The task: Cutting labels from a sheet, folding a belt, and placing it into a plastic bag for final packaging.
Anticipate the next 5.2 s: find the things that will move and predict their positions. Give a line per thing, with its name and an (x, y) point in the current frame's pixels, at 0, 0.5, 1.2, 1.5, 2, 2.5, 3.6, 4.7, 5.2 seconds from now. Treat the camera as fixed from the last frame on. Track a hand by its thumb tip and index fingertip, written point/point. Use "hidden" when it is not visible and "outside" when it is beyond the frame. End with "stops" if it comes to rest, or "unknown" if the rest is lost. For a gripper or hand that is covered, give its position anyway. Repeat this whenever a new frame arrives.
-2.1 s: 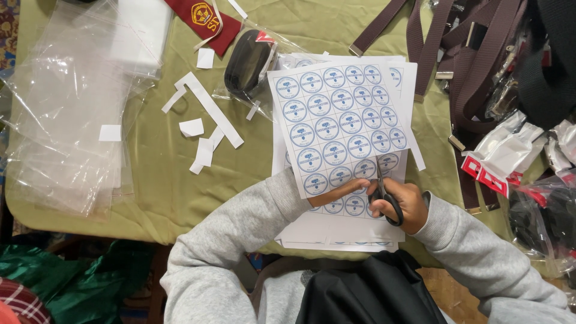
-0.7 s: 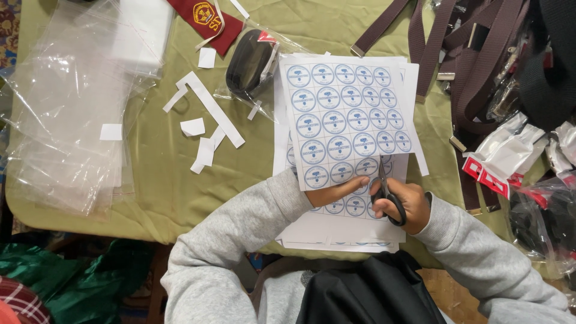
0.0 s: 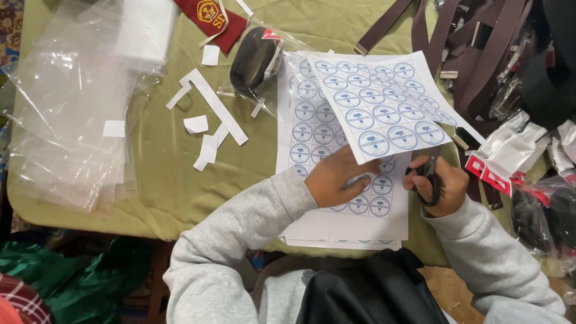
black-handled scissors: (429, 173) (474, 146) (445, 106) (436, 116) (432, 116) (423, 114) (425, 106) stops
sheet of blue round labels with a cut corner: (383, 103) (377, 112) (369, 114) (371, 119) (371, 121) (378, 118) (395, 100) stops
clear plastic bag with a coiled black belt: (261, 63) (261, 63) (261, 63) (261, 63) (261, 63) (261, 63) (261, 63) (287, 94) (303, 127)
small square label with a blue logo: hidden hidden hidden hidden hidden hidden (367, 184) hidden (394, 171)
left hand: (369, 178)/(383, 173) (371, 177)/(387, 163) (354, 168)/(384, 160) (343, 169)/(360, 170) (360, 179)/(364, 167) (351, 182)/(350, 171) (368, 187)/(373, 178) (327, 140)/(316, 140) (369, 198)/(361, 203)
right hand: (414, 176)/(413, 167) (442, 136)/(494, 122) (438, 134)/(463, 110) (441, 132)/(445, 118) (430, 138)/(438, 118) (427, 141)/(428, 121) (364, 192)/(361, 183) (386, 169)/(388, 170) (404, 167)/(402, 174)

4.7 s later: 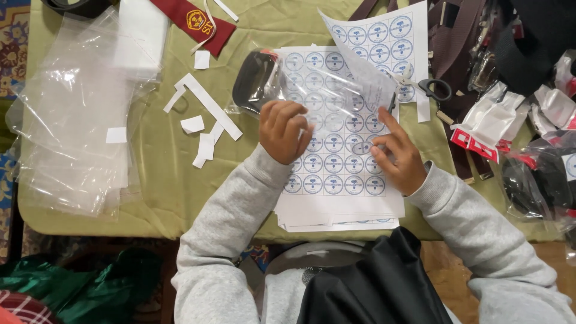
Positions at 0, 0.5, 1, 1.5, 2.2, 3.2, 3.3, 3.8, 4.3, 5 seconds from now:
clear plastic bag with a coiled black belt: (275, 87) (293, 117) (296, 124) (311, 150) (333, 176) (338, 186) (337, 187) (337, 184) stops
small square label with a blue logo: hidden (383, 150) (378, 156) (357, 152) (338, 162) (347, 171) (347, 168) (349, 162) (346, 202) (335, 205)
left hand: (314, 123)/(304, 125) (358, 172)/(351, 178) (365, 188)/(357, 192) (369, 237)/(384, 220) (302, 149)/(302, 141) (316, 160)/(332, 154) (317, 160)/(330, 156) (316, 155)/(329, 147) (318, 167)/(323, 143) (302, 207)/(334, 135)
right hand: (373, 146)/(376, 148) (392, 145)/(391, 153) (386, 154)/(388, 153) (375, 157)/(365, 146) (364, 170)/(350, 157) (368, 175)/(358, 172) (367, 171)/(356, 165) (372, 176)/(359, 154) (362, 201)/(351, 194) (351, 211)/(343, 208)

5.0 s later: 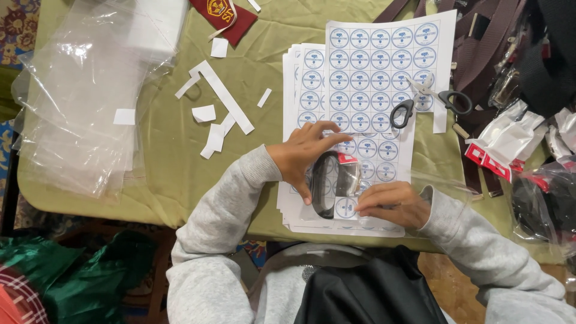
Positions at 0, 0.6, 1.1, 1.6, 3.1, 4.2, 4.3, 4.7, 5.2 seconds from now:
clear plastic bag with a coiled black belt: (346, 184) (345, 186) (345, 185) (349, 198) (364, 170) (369, 163) (370, 163) (382, 150) (380, 150)
small square label with a blue logo: (346, 208) (333, 213) (331, 210) (341, 223) (382, 184) (387, 175) (388, 175) hidden hidden
left hand: (311, 207)/(351, 136) (317, 212)/(357, 145) (317, 211)/(355, 146) (334, 175)/(329, 165) (345, 142)/(338, 146) (336, 129)/(340, 108) (338, 129)/(342, 111) (343, 146)/(341, 141) (340, 143)/(335, 144)
right hand: (361, 216)/(354, 212) (363, 217)/(343, 218) (366, 215)/(344, 215) (394, 194)/(375, 197) (417, 152)/(414, 142) (420, 145)/(424, 125) (422, 146)/(429, 126) (446, 153)/(453, 144) (445, 153)/(441, 153)

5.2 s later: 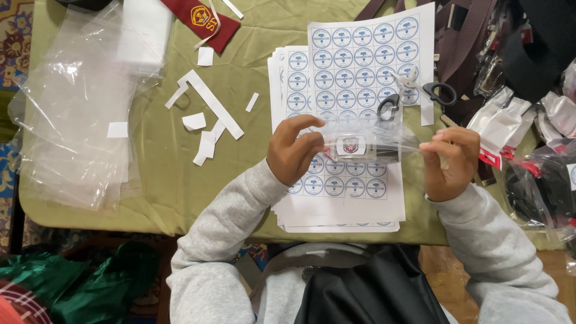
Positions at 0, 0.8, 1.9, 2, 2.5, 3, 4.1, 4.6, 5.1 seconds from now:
clear plastic bag with a coiled black belt: (364, 146) (372, 175) (365, 137) (364, 137) (365, 142) (367, 141) (366, 142) (366, 141) (372, 134)
small square label with a blue logo: hidden (393, 190) (385, 144) (383, 143) (385, 151) (387, 149) (385, 150) (386, 149) (393, 142)
left hand: (322, 142)/(319, 143) (325, 144)/(332, 140) (335, 146)/(342, 122) (333, 145)/(338, 120) (338, 154)/(344, 125) (327, 132)/(316, 125) (323, 131)/(319, 134) (322, 129)/(320, 132) (330, 140)/(327, 142)
right hand: (429, 145)/(425, 145) (439, 161)/(435, 152) (401, 164)/(406, 114) (397, 160)/(411, 115) (396, 158)/(408, 115) (398, 153)/(407, 121) (400, 152)/(404, 125) (398, 151)/(406, 122) (407, 146)/(414, 119)

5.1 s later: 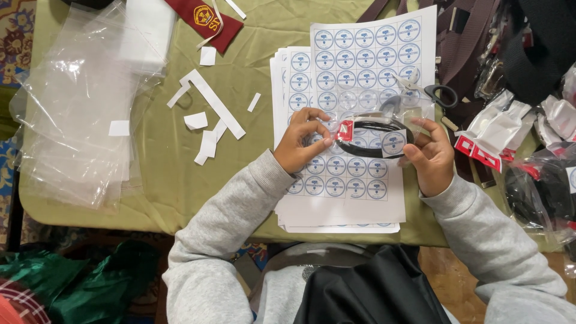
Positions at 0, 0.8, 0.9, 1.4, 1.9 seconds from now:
clear plastic bag with a coiled black belt: (373, 135) (374, 136) (374, 136) (368, 141) (361, 151)
small square label with a blue logo: (394, 143) (394, 144) (395, 144) (389, 149) (379, 158)
left hand: (332, 140)/(328, 142) (327, 139)/(322, 143) (329, 143)/(324, 147) (313, 120)/(318, 123) (317, 123)/(317, 126)
right hand: (407, 146)/(415, 120) (409, 146)/(415, 120) (409, 146)/(415, 120) (403, 151)/(408, 125) (392, 161)/(398, 129)

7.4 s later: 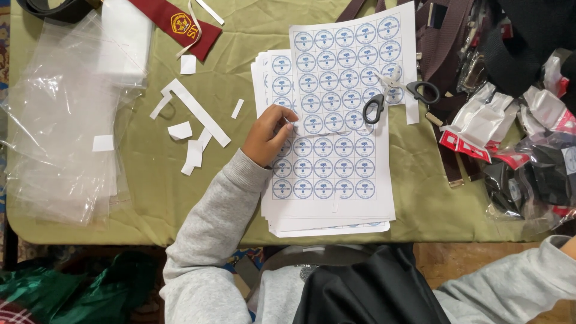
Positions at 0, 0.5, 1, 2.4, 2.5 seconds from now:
left hand: (289, 123)/(294, 119) (289, 123)/(294, 120) (287, 126)/(292, 122) (307, 135)/(308, 122) (302, 130)/(306, 119)

